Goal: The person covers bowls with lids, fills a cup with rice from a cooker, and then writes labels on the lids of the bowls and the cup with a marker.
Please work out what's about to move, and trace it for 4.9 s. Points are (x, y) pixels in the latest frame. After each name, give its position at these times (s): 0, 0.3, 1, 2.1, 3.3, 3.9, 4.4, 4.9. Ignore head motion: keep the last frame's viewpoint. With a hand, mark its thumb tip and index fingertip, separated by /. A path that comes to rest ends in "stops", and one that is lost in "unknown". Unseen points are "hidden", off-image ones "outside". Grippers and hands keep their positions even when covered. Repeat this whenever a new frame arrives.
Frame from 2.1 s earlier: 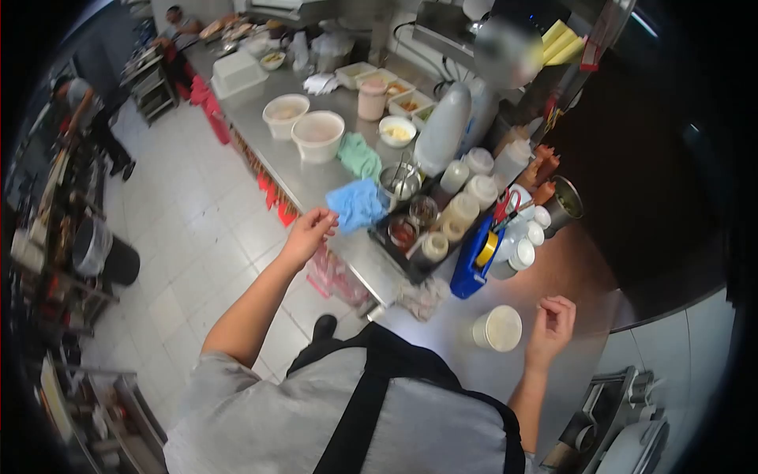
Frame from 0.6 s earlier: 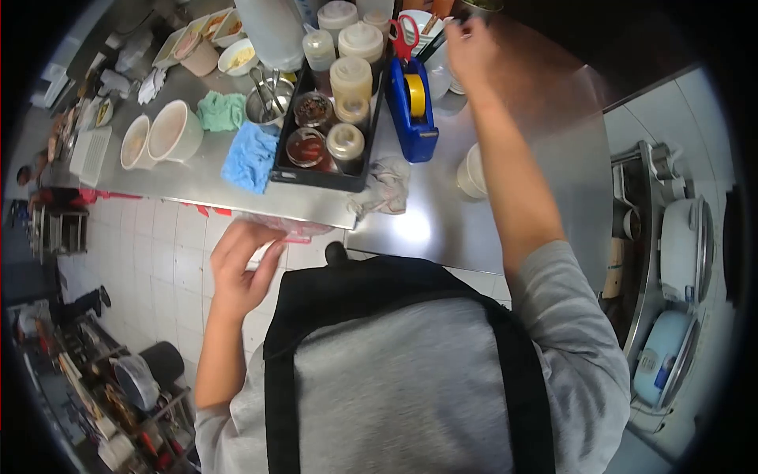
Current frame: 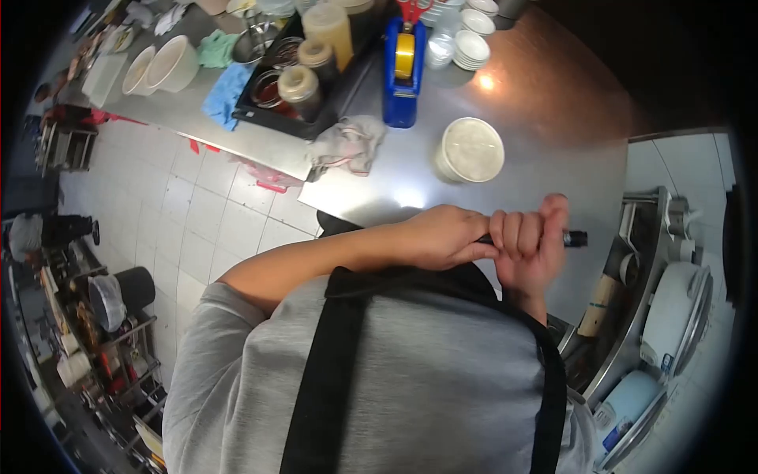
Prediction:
lidded paper cup of rice: (471, 150) (471, 150) (471, 150) (471, 150) (167, 172) (112, 120) (117, 85) (117, 85)
black marker pen: (539, 238) (595, 177) (504, 147) (513, 148) (153, 182) (99, 100) (123, 37) (123, 66)
black marker cap: (483, 238) (450, 200) (465, 217) (463, 215) (120, 222) (83, 142) (111, 103) (117, 108)
left hand: (484, 259)/(478, 239) (454, 215)/(448, 194) (464, 227)/(456, 207) (463, 227)/(454, 206) (104, 215)/(121, 182) (78, 140)/(86, 137) (112, 106)/(110, 104) (116, 113)/(116, 107)
right hand: (573, 215)/(560, 215) (641, 170)/(601, 166) (477, 130)/(483, 142) (493, 127)/(498, 141) (142, 172)/(138, 151) (90, 107)/(94, 97) (114, 42)/(117, 43) (121, 68)/(121, 68)

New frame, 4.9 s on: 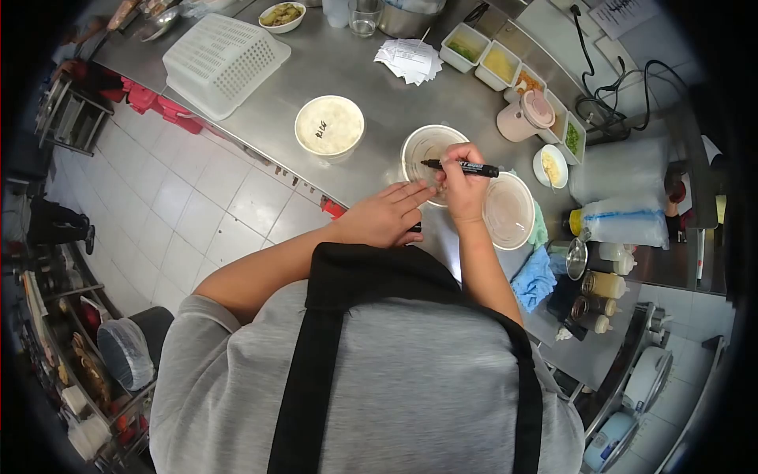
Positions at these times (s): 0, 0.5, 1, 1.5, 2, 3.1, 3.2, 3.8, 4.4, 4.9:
black marker pen: (464, 167) (463, 166) (472, 166) (476, 167) (485, 168) (532, 223) (534, 225) (539, 227) (540, 231) (542, 233)
black marker cap: (415, 228) (415, 228) (414, 227) (416, 228) (417, 228) (481, 273) stops
right hand: (445, 157)/(449, 159) (449, 157)/(453, 159) (457, 155)/(461, 158) (464, 154)/(468, 159) (480, 155)/(484, 160) (520, 214)/(527, 217) (522, 215)/(528, 217) (530, 218)/(534, 219) (532, 221)/(537, 223) (535, 223)/(540, 226)

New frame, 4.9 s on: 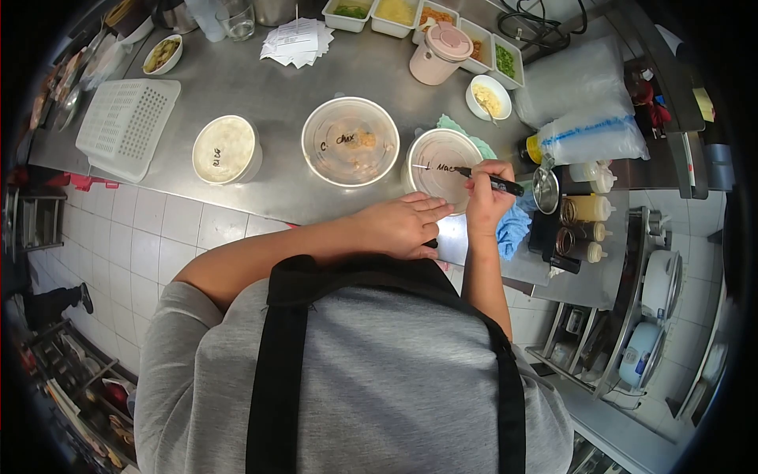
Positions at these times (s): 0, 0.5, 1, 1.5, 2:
black marker pen: (488, 180) (493, 182) (486, 203) (419, 299) (705, 176)
black marker cap: (431, 243) (431, 242) (423, 204) hidden hidden
left hand: (428, 258)/(422, 234) (428, 256)/(423, 232) (425, 226)/(422, 205) (368, 295)/(365, 253) (209, 134)/(209, 138)
right hand: (476, 171)/(484, 172) (483, 171)/(489, 174) (461, 200)/(472, 197) (413, 314)/(449, 325) (706, 174)/(707, 170)

